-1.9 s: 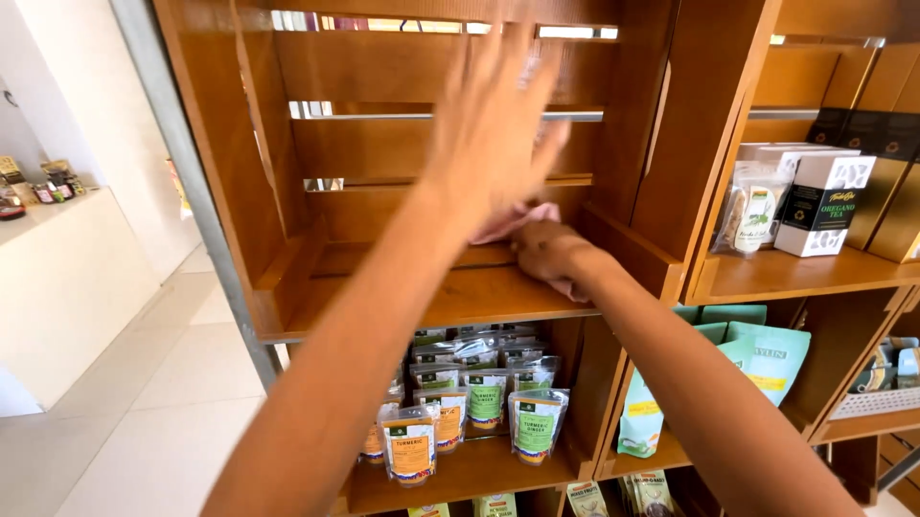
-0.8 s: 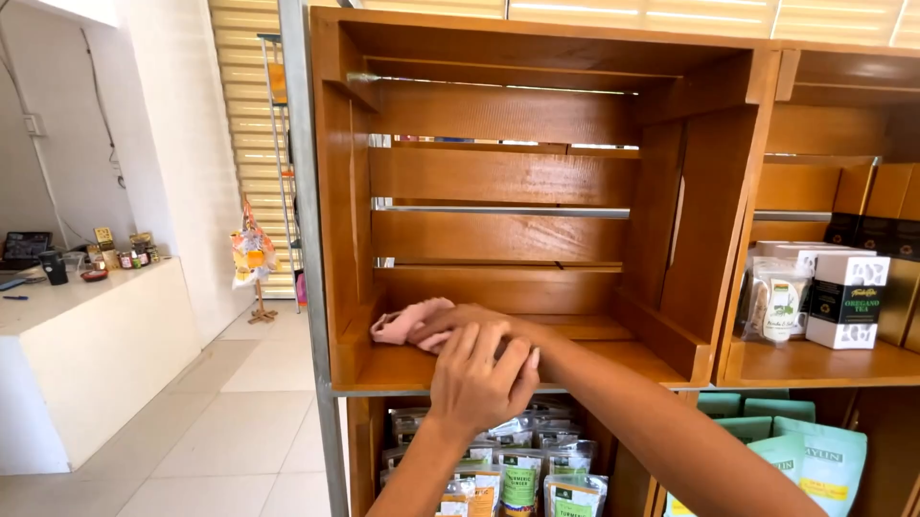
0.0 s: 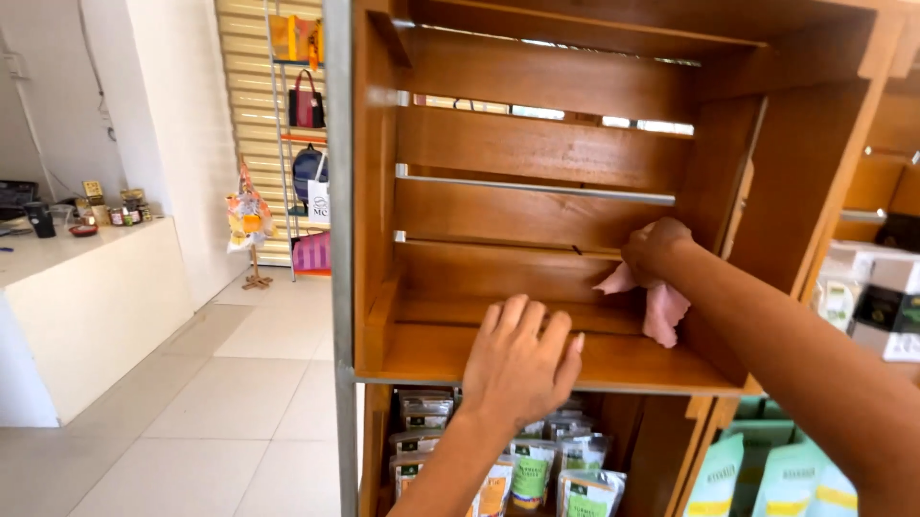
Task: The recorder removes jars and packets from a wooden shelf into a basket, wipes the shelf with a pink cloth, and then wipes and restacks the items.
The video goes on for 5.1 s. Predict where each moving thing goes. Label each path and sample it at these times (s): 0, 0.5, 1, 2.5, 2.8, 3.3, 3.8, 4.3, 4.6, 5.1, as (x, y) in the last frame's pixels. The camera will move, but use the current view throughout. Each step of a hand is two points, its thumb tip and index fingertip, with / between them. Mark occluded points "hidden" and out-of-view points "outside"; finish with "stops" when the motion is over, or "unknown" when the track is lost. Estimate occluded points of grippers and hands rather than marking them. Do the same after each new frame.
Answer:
pink cloth: (650, 294) (445, 232) (644, 168) (693, 172) (602, 288) (630, 461) outside outside outside outside
left hand: (579, 342)/(558, 331) (583, 361)/(565, 348) (563, 360)/(543, 354) (577, 359)/(552, 352) (583, 354)/(556, 318) (630, 386)/(617, 347) outside outside outside outside
right hand: (639, 274)/(642, 266) (440, 234)/(424, 185) (628, 173)/(651, 140) (674, 217)/(672, 181) (589, 327)/(589, 308) (629, 375)/(608, 372) outside outside outside outside

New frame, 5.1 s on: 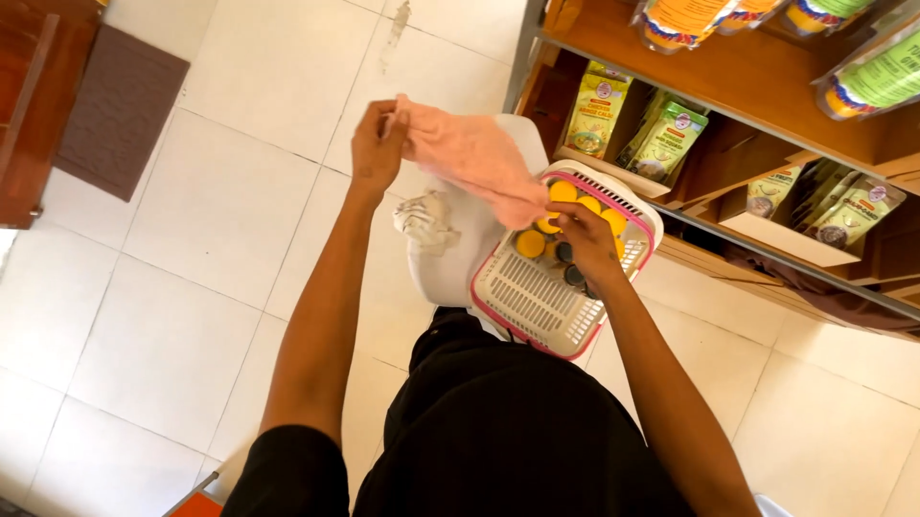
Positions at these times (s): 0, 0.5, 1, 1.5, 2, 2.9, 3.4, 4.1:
white patterned cloth: (425, 221) (442, 220) (580, 309) (601, 336) (613, 338) (611, 321) (583, 275) (643, 225)
tall black-lidded jar of chips: (602, 282) (602, 282) (602, 282) (602, 282) (594, 274) (607, 286) (574, 227) (591, 291)
left hand: (400, 110)/(399, 110) (430, 229)/(417, 220) (557, 323)/(560, 294) (601, 291)/(611, 269) (588, 280)/(588, 276) (565, 309)/(556, 272) (532, 247)/(561, 257) (567, 278)/(576, 271)
right hand: (563, 217)/(553, 207) (570, 330)/(564, 325) (599, 285)/(557, 275) (620, 320)/(592, 310) (630, 330)/(601, 320) (621, 301)/(595, 282) (548, 321)/(572, 259) (640, 199)/(631, 221)

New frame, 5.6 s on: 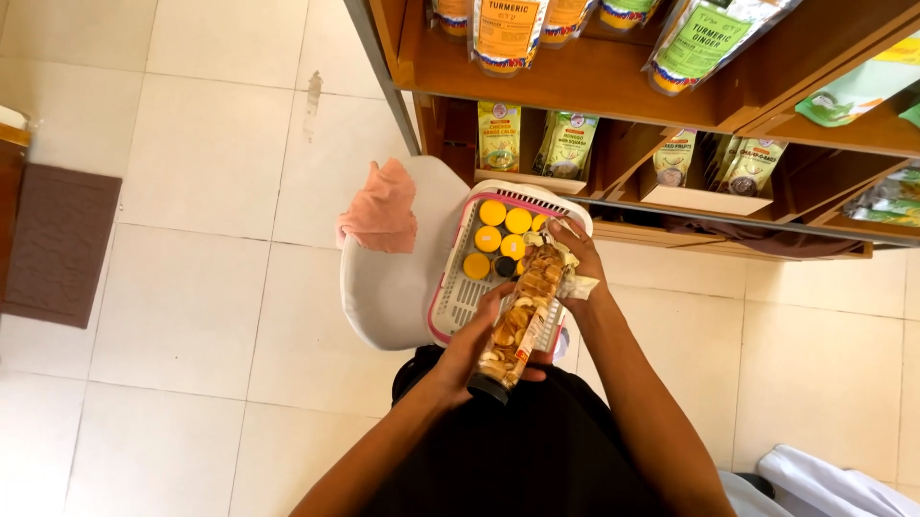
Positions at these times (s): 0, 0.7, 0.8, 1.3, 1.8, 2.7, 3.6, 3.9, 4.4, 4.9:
white patterned cloth: (565, 266) (466, 366) (467, 370) (555, 265) (538, 326) (561, 255) (559, 238) (579, 294) (664, 241) hidden
tall black-lidded jar of chips: (519, 319) (511, 270) (516, 270) (504, 325) (503, 300) (509, 324) (502, 342) (496, 323) (665, 184) hidden
left hand: (500, 309)/(519, 287) (470, 278)/(505, 268) (483, 291)/(503, 268) (486, 306)/(511, 282) (481, 277)/(500, 247) (492, 302)/(510, 277) (492, 315)/(510, 283) (480, 304)/(512, 259) (540, 210)/(590, 141) unknown
right hand: (550, 225)/(547, 221) (461, 365)/(459, 350) (458, 357)/(455, 340) (544, 222)/(541, 230) (546, 303)/(526, 280) (572, 215)/(569, 215) (540, 232)/(549, 231) (561, 308)/(567, 260) (630, 225)/(684, 154) unknown

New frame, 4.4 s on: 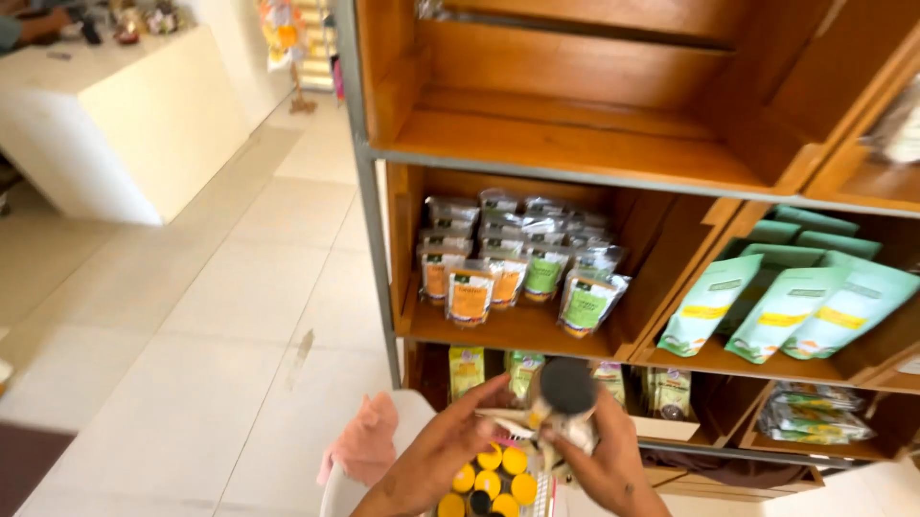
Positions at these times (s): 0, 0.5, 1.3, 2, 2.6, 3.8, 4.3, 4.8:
white patterned cloth: (569, 442) (708, 252) (766, 97) (709, 147) (709, 159) hidden hidden outside
tall black-lidded jar of chips: (562, 406) (726, 122) outside (723, 13) (727, 24) (717, 36) (717, 36) hidden
left hand: (478, 413)/(505, 380) (677, 236)/(683, 99) (724, 89)/outside (690, 94)/(683, 29) (668, 121)/(689, 34) unknown
right hand: (548, 435)/(561, 386) (695, 199)/(721, 156) (748, 25)/outside (706, 52)/(760, 16) (718, 55)/(772, 1) unknown

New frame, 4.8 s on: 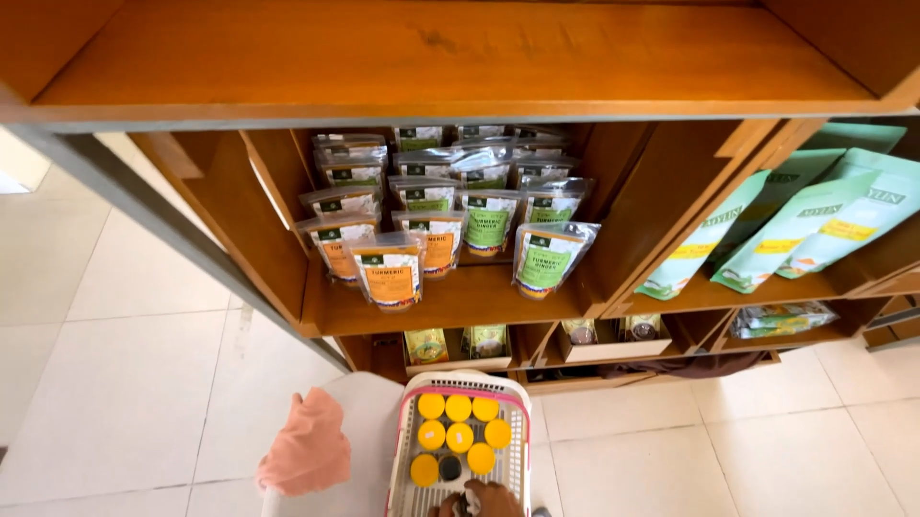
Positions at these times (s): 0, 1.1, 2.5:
white patterned cloth: (471, 501) outside outside
right hand: (466, 500)/(466, 481) outside outside

